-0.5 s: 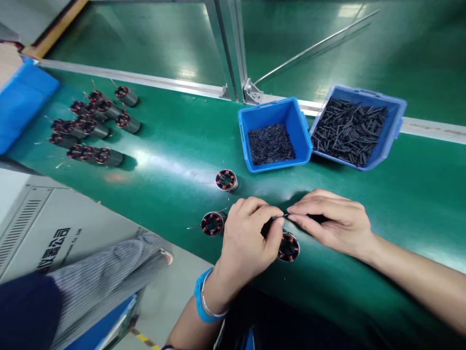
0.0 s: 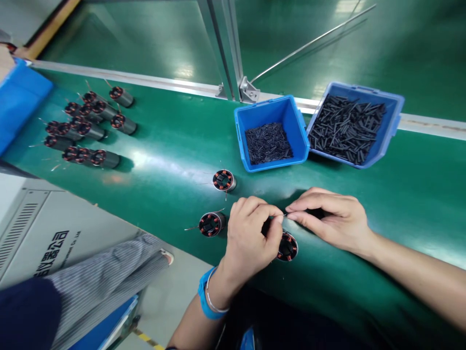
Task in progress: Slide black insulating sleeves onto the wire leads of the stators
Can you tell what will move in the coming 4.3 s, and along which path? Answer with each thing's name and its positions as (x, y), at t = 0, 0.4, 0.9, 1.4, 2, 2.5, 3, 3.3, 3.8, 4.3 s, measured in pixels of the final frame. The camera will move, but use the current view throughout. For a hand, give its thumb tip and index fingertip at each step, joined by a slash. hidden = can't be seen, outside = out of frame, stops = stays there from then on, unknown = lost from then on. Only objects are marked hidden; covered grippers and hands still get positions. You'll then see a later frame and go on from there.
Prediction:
right hand: (290, 215)/(289, 212) (290, 216)/(289, 213) (290, 216)/(288, 212) (290, 216)/(288, 212) (289, 215)/(287, 215) (292, 212)/(282, 209) (309, 209)/(304, 216) (293, 203)/(288, 202) (285, 211)/(281, 205) (283, 213)/(281, 208)

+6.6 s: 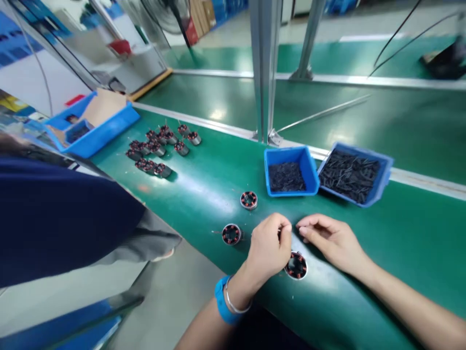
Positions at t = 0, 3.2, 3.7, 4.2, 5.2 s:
copper-wound stator: (280, 236) hidden hidden (277, 244) (277, 246)
green-handled cutting pliers: hidden hidden hidden outside (308, 236)

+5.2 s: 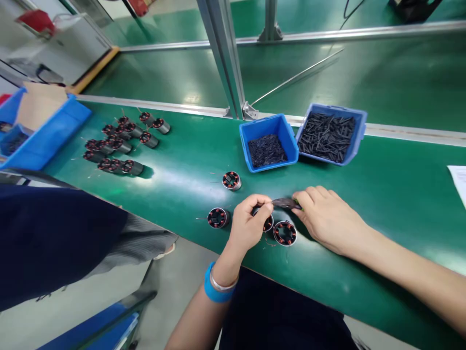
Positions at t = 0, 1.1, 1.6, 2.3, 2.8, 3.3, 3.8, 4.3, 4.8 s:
green-handled cutting pliers: (293, 204) (301, 216) (300, 215) (196, 136) (210, 136) stops
left hand: (271, 204)/(272, 210) (270, 207)/(278, 212) (270, 207)/(277, 213) (272, 207)/(280, 213) (274, 216)/(276, 207) (267, 215)/(273, 212) (268, 211)/(274, 212) stops
right hand: (293, 209)/(295, 205) (294, 219)/(311, 237) (294, 218)/(312, 236) (208, 142)/(212, 140) (245, 137)/(244, 139) (259, 151)/(258, 151) (274, 204)/(276, 204) (280, 211)/(281, 200) (279, 211)/(280, 202)

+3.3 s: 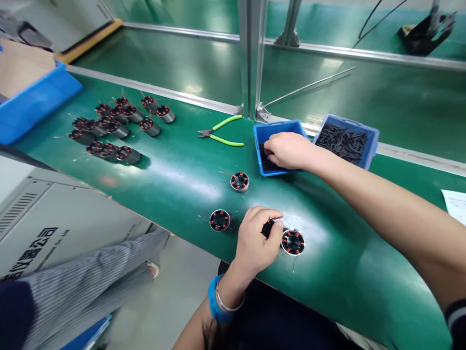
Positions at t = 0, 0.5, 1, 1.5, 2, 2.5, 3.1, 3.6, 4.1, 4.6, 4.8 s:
right hand: (271, 155)/(269, 155) (289, 211)/(291, 211) (291, 218)/(296, 208) (290, 218)/(294, 210) (290, 219)/(294, 211) (290, 218)/(294, 210) (290, 219)/(294, 211) (291, 219)/(294, 211) (290, 219)/(295, 211) (290, 220)/(293, 212) (288, 220)/(290, 214)

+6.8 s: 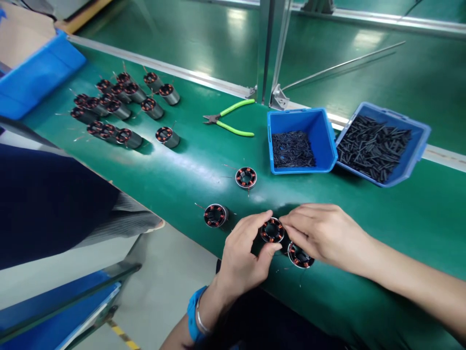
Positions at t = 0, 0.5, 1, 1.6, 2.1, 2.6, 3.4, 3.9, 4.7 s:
copper-wound stator: (272, 230) (291, 242) stops
copper-wound stator: (246, 178) (246, 178) (263, 207) (268, 216) (267, 215) (268, 216) (269, 221) stops
copper-wound stator: (216, 216) (216, 216) (216, 216) (216, 216) (216, 216) (216, 216) (216, 216) (216, 216) (231, 212)
left hand: (276, 240)/(274, 214) (274, 237)/(286, 212) (273, 212)/(265, 197) (278, 218)/(284, 206) (278, 218)/(283, 206) (278, 217)/(283, 206) (273, 227)/(270, 207) (273, 227)/(268, 207) (223, 220)/(240, 207)
right hand: (284, 227)/(280, 230) (300, 166)/(295, 161) (288, 147)/(288, 150) (300, 203)/(280, 193) (300, 202)/(282, 188) (292, 202)/(276, 191) (278, 213)/(273, 214) (282, 223)/(275, 227) (289, 145)/(283, 144)

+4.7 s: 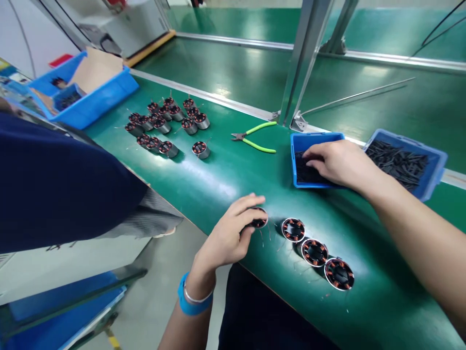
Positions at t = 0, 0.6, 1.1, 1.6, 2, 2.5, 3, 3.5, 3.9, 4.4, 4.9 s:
copper-wound stator: (339, 273) (339, 273) (339, 273) (339, 273) (339, 273) (339, 273) (339, 273) (339, 273) (340, 271) (357, 322) (357, 322)
copper-wound stator: (314, 253) (314, 253) (314, 253) (314, 253) (314, 253) (314, 253) (314, 253) (314, 253) (314, 250) (366, 265) (364, 259)
left hand: (249, 224)/(266, 213) (265, 224)/(274, 207) (266, 226)/(275, 209) (266, 226)/(275, 210) (266, 226)/(276, 210) (266, 228)/(276, 212) (270, 232)/(266, 206) (271, 231)/(263, 207) (281, 259)/(282, 248) (364, 306)/(352, 242) (363, 272)/(367, 221)
right hand: (310, 161)/(304, 160) (273, 198)/(269, 193) (271, 199)/(271, 196) (271, 203)/(273, 202) (280, 201)/(273, 203) (279, 206)/(273, 209) (266, 211)/(270, 215) (272, 217)/(268, 224) (348, 274)/(313, 232) (384, 285)/(377, 295) (372, 246)/(360, 246)

